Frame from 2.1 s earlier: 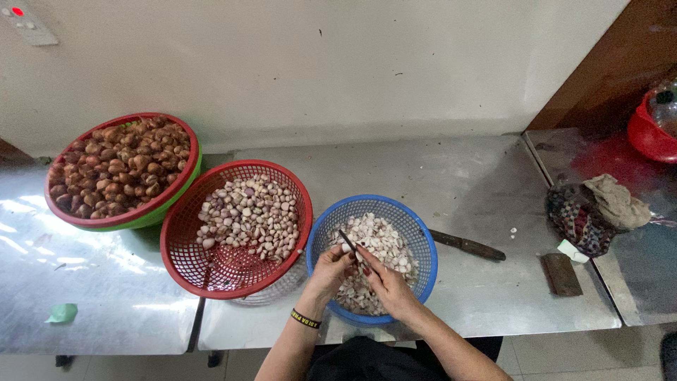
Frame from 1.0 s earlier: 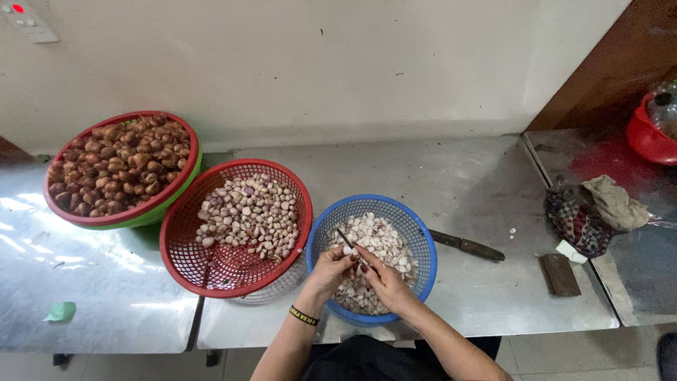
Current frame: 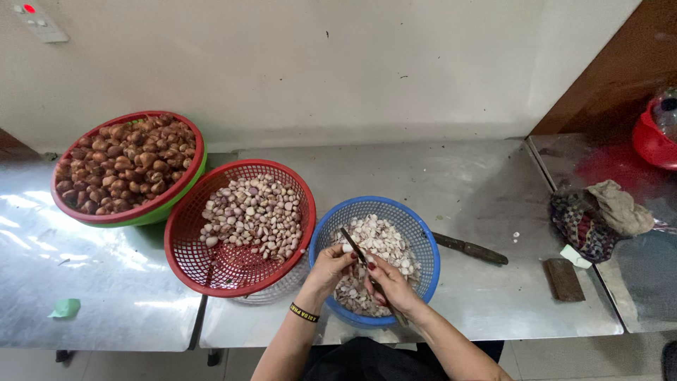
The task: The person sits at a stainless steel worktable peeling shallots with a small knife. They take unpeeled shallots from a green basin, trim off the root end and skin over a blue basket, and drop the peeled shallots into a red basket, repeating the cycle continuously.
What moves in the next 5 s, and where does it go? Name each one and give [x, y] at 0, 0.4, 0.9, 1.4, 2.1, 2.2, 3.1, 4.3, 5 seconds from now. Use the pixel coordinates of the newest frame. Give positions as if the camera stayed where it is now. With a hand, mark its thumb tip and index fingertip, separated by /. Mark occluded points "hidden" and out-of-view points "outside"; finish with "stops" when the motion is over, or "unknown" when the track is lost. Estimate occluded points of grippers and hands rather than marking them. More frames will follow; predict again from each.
small dark-bladed knife: [371, 273] [375, 275] [377, 274] [380, 278] [388, 263] [386, 263] [374, 270] [371, 263] [372, 262]
left hand: [357, 250]/[360, 249] [362, 256]/[364, 254] [363, 254]/[364, 255] [365, 261]/[365, 262] [287, 229]/[283, 229] [260, 234]/[259, 232] [356, 243]/[361, 239] [361, 249]/[364, 248] [364, 247]/[367, 247]
right hand: [372, 268]/[361, 250] [376, 272]/[366, 254] [378, 263]/[372, 283] [383, 271]/[370, 257] [386, 257]/[377, 253] [385, 258]/[377, 254] [372, 271]/[369, 246] [368, 266]/[364, 241] [372, 267]/[368, 241]

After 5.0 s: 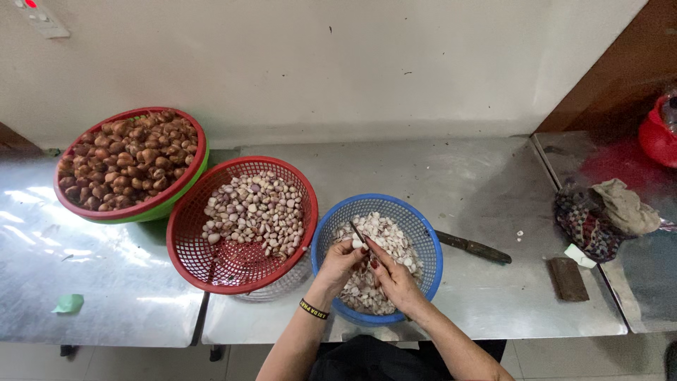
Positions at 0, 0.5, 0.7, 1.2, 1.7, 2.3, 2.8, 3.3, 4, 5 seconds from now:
small dark-bladed knife: [374, 260] [379, 268] [381, 269] [380, 267] [381, 269] [383, 267] [390, 266] [384, 267] [384, 268] [428, 266]
peeled shallot: hidden hidden hidden hidden hidden hidden hidden hidden [355, 240] [374, 242]
left hand: [366, 245]/[369, 245] [364, 241]/[367, 240] [365, 242]/[367, 243] [367, 246]/[369, 247] [365, 242]/[367, 244] [377, 256]/[379, 254] [270, 224]/[271, 227] [284, 239]/[273, 225] [357, 240]/[361, 238] [385, 249]/[381, 243]
right hand: [374, 265]/[370, 239] [380, 268]/[373, 246] [382, 269]/[374, 247] [377, 264]/[371, 242] [383, 264]/[373, 249] [381, 261]/[373, 245] [389, 255]/[380, 256] [384, 263]/[377, 243] [382, 264]/[374, 240] [431, 256]/[418, 245]

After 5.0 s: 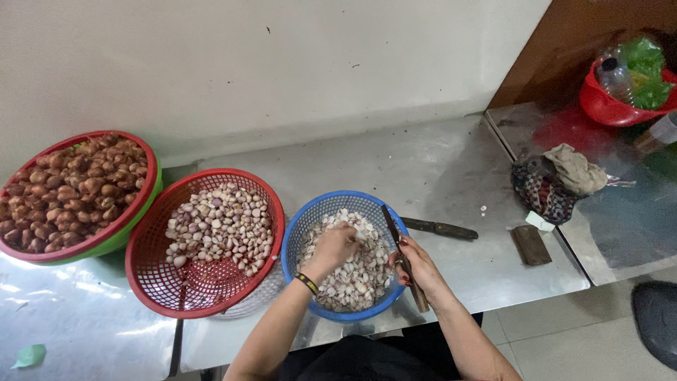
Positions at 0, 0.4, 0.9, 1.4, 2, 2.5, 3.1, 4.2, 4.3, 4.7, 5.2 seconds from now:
small dark-bladed knife: [403, 254] [385, 258] [366, 259] [356, 256] [353, 258] stops
peeled shallot: [348, 238] [355, 238] [343, 238] [339, 241] [333, 239] stops
left hand: [360, 244]/[356, 238] [360, 243]/[362, 239] [345, 235]/[346, 233] [344, 242]/[346, 241] [334, 237]/[339, 236] [333, 235]/[335, 234] [340, 242]/[341, 239] [329, 240]/[333, 235] [331, 243]/[335, 238] stops
right hand: [404, 243]/[391, 234] [388, 250]/[376, 240] [365, 260]/[357, 237] [360, 266]/[352, 233] [353, 265]/[346, 237] [353, 261]/[343, 237] [350, 256]/[339, 233] [353, 268]/[345, 240] stops

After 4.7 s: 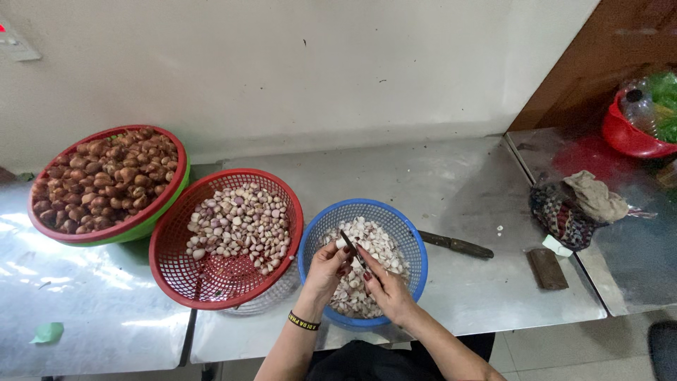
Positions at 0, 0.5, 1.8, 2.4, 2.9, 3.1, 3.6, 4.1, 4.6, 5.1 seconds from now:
small dark-bladed knife: [364, 267] [363, 266] [362, 267] [363, 265] [364, 263] [364, 268] [369, 271] [373, 272] [375, 276] [377, 265]
peeled shallot: [345, 247] [344, 247] [343, 248] [345, 247] [348, 251] [344, 248] [350, 251] [354, 251] [352, 252] [363, 253]
left hand: [346, 248]/[353, 245] [346, 249]/[350, 246] [348, 249]/[351, 247] [349, 251]/[353, 246] [353, 256]/[357, 253] [348, 249]/[351, 246] [353, 253]/[356, 251] [358, 253]/[360, 251] [355, 251]/[358, 252] [366, 261]/[369, 256]
right hand: [367, 275]/[362, 247] [365, 273]/[359, 245] [366, 277]/[358, 247] [364, 273]/[357, 244] [363, 270]/[356, 240] [364, 275]/[357, 248] [366, 271]/[358, 246] [374, 270]/[365, 249] [377, 275]/[363, 253] [377, 260]/[368, 248]

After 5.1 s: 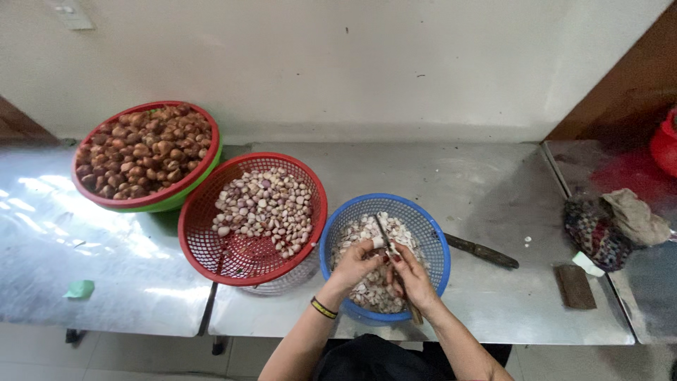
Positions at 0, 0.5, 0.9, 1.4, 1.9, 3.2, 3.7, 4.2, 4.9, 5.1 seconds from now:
small dark-bladed knife: [395, 262] [404, 266] [402, 267] [395, 266] [390, 261] [379, 260] [377, 260] [376, 256] [379, 261] [381, 267]
peeled shallot: hidden hidden hidden hidden [313, 220] [364, 246] stops
left hand: [384, 257]/[388, 252] [320, 226]/[324, 218] [277, 231]/[279, 222] [273, 230]/[280, 222] [314, 217]/[317, 213] [366, 245]/[372, 243] [361, 239]/[367, 238] stops
right hand: [396, 257]/[387, 244] [405, 257]/[401, 240] [403, 260]/[398, 244] [395, 261]/[391, 244] [390, 256]/[385, 237] [379, 266]/[376, 236] [378, 272]/[373, 241] [376, 262]/[372, 232] [376, 262]/[372, 237] [382, 265]/[377, 245]

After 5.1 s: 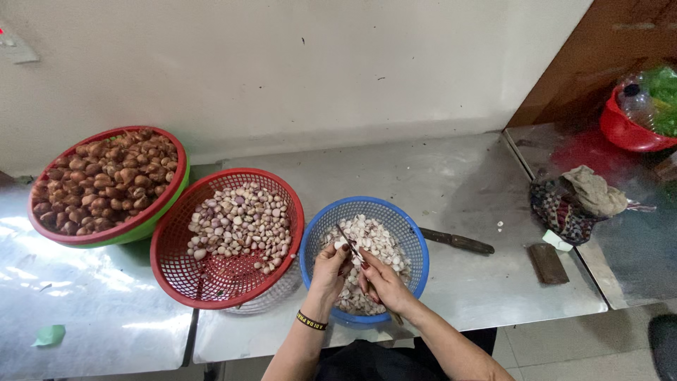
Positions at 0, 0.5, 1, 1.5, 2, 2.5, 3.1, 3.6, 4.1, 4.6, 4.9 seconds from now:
left hand: [346, 242]/[351, 242] [351, 243]/[354, 245] [351, 252]/[352, 241] [350, 250]/[351, 229] [349, 247]/[354, 243] [352, 254]/[357, 250] [349, 249]/[352, 245] [345, 245]/[349, 242] [355, 248]/[358, 246] [303, 246]/[305, 237] [259, 247]/[261, 245]
right hand: [366, 268]/[359, 248] [369, 266]/[363, 248] [374, 253]/[368, 239] [369, 266]/[359, 250] [369, 269]/[362, 248] [362, 272]/[359, 244] [362, 273]/[358, 246] [369, 273]/[360, 250] [369, 269]/[362, 245] [376, 263]/[368, 245] [375, 262]/[366, 252]

